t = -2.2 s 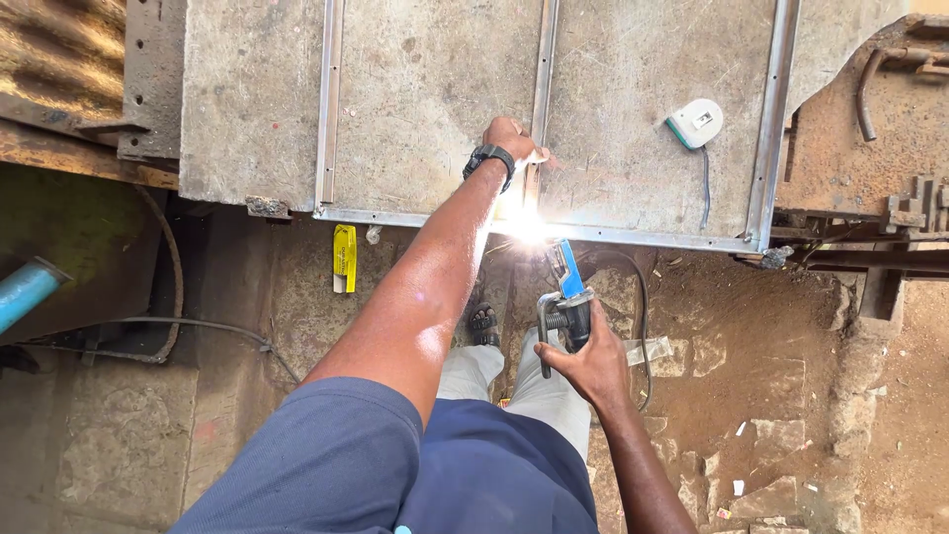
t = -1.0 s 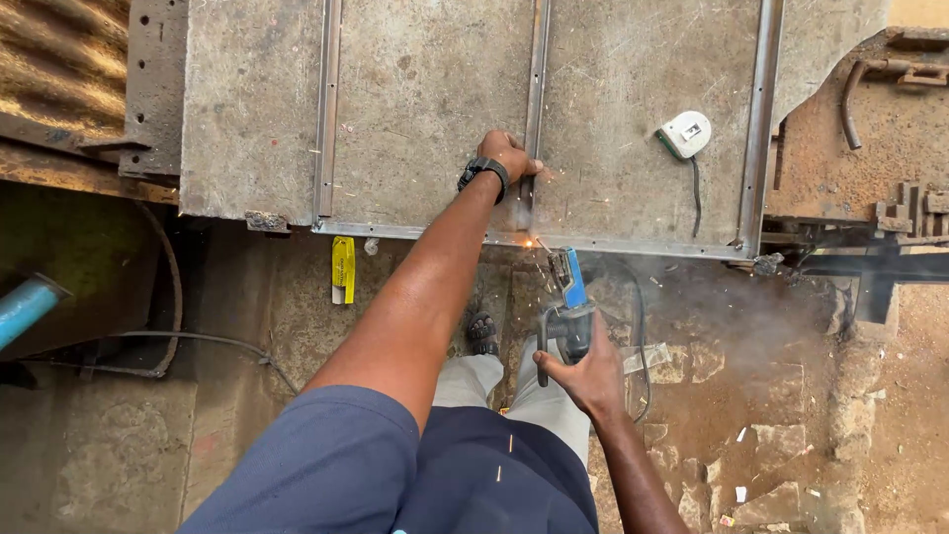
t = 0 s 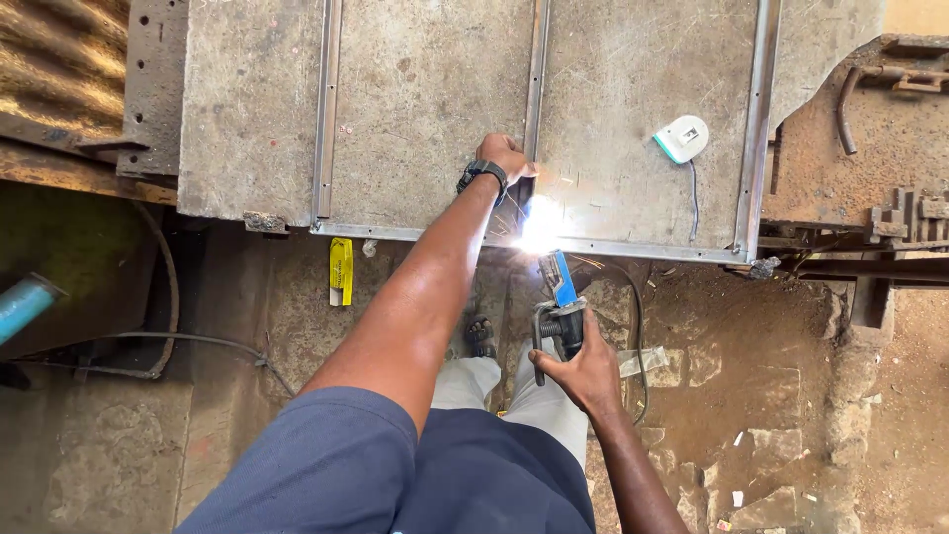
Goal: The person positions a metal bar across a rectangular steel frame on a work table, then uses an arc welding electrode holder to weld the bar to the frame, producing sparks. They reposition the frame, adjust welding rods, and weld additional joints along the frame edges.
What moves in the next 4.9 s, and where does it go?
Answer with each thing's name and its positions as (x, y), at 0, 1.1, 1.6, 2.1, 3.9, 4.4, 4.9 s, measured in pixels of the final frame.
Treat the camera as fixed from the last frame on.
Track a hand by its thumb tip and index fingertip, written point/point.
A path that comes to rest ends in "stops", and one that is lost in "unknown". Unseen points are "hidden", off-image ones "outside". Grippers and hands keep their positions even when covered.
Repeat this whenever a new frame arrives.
blue and black electrode holder: (565, 307) (563, 304) (562, 308) (918, 398) hidden hidden (713, 416)
rectangular steel frame: (540, 107) (540, 107) (540, 107) (540, 107) (540, 107) (567, 122) (580, 114)
metal crossbar: (535, 107) (530, 109) (526, 98) (507, 72) (512, 103) (544, 108) (553, 88)
left hand: (537, 169)/(519, 157) (535, 163)/(521, 151) (527, 171)/(508, 157) (524, 158)/(486, 139) (475, 289)/(440, 242) (469, 234)/(476, 224) (474, 227)/(482, 215)
right hand: (534, 357)/(586, 306) (532, 351)/(588, 301) (529, 358)/(584, 298) (833, 419)/outside unknown

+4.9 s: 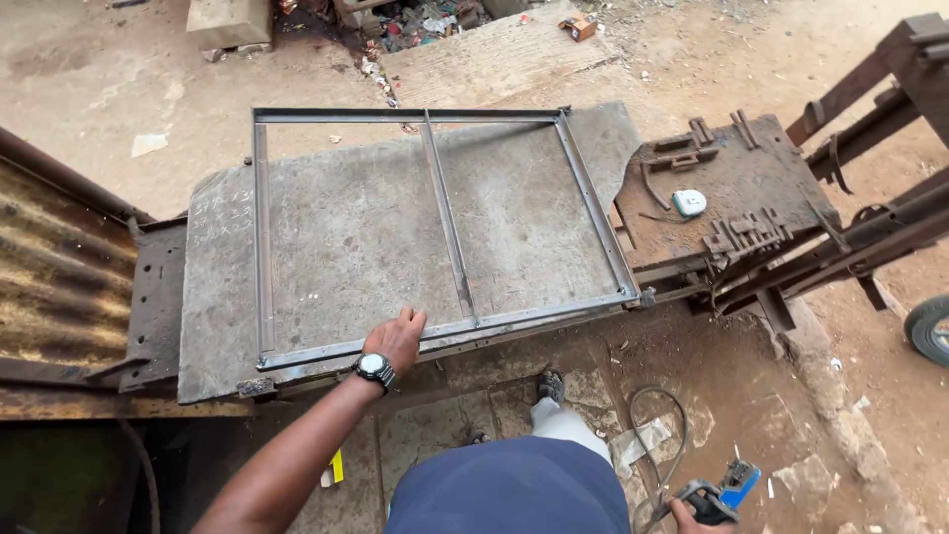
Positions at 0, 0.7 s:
blue and black electrode holder: (718, 498) (701, 514)
left hand: (412, 335)/(416, 324) (418, 351)/(417, 348)
right hand: (671, 496)/(700, 490) (658, 503)/(700, 520)

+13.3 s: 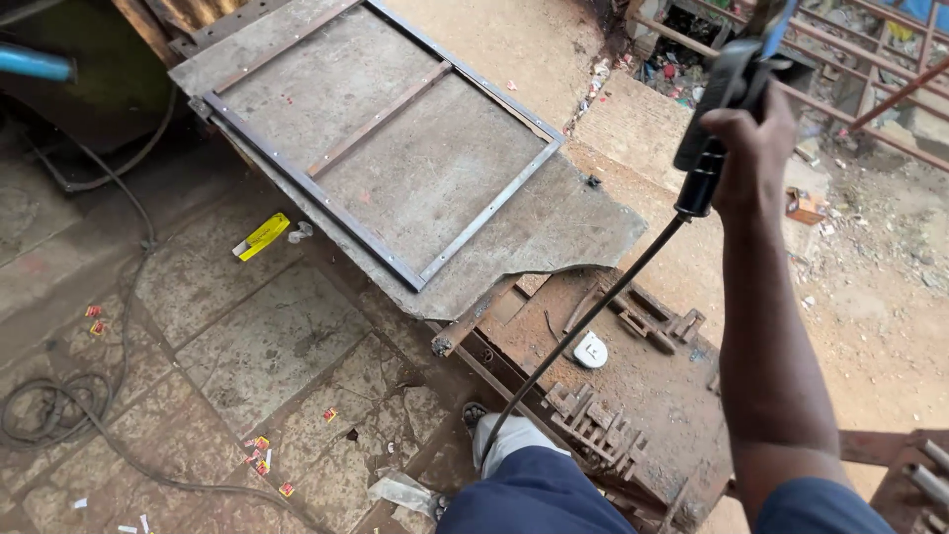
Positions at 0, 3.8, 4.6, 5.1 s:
blue and black electrode holder: (737, 92) (581, 185) (553, 194) (457, 309)
right hand: (715, 119)/(729, 81) (569, 211)/(585, 194) (547, 228)/(560, 200) (477, 351)/(470, 292)

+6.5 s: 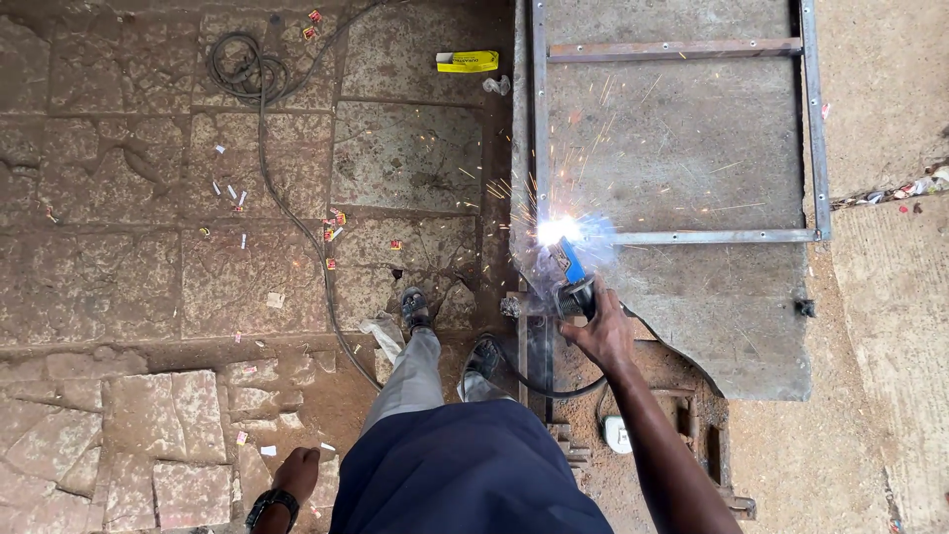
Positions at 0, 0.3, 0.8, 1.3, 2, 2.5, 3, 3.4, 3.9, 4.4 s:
blue and black electrode holder: (577, 286) (577, 290) (577, 290) (578, 289) (577, 287) (579, 289) (579, 291) (578, 291) (578, 286) (652, 330)
left hand: (318, 447)/(313, 452) (321, 446)/(316, 451) (324, 448)/(319, 455) (324, 450)/(319, 455) (325, 450)/(320, 455) (325, 451)/(321, 457) (324, 449)/(319, 456) (324, 449)/(319, 457) (321, 430)/(312, 433) (220, 256)/(244, 257)
right hand: (558, 333)/(603, 276) (559, 334)/(602, 276) (560, 335)/(602, 277) (557, 334)/(600, 278) (557, 332)/(601, 278) (555, 332)/(604, 279) (562, 334)/(600, 279) (559, 334)/(603, 280) (560, 331)/(606, 273) (637, 342)/(646, 327)

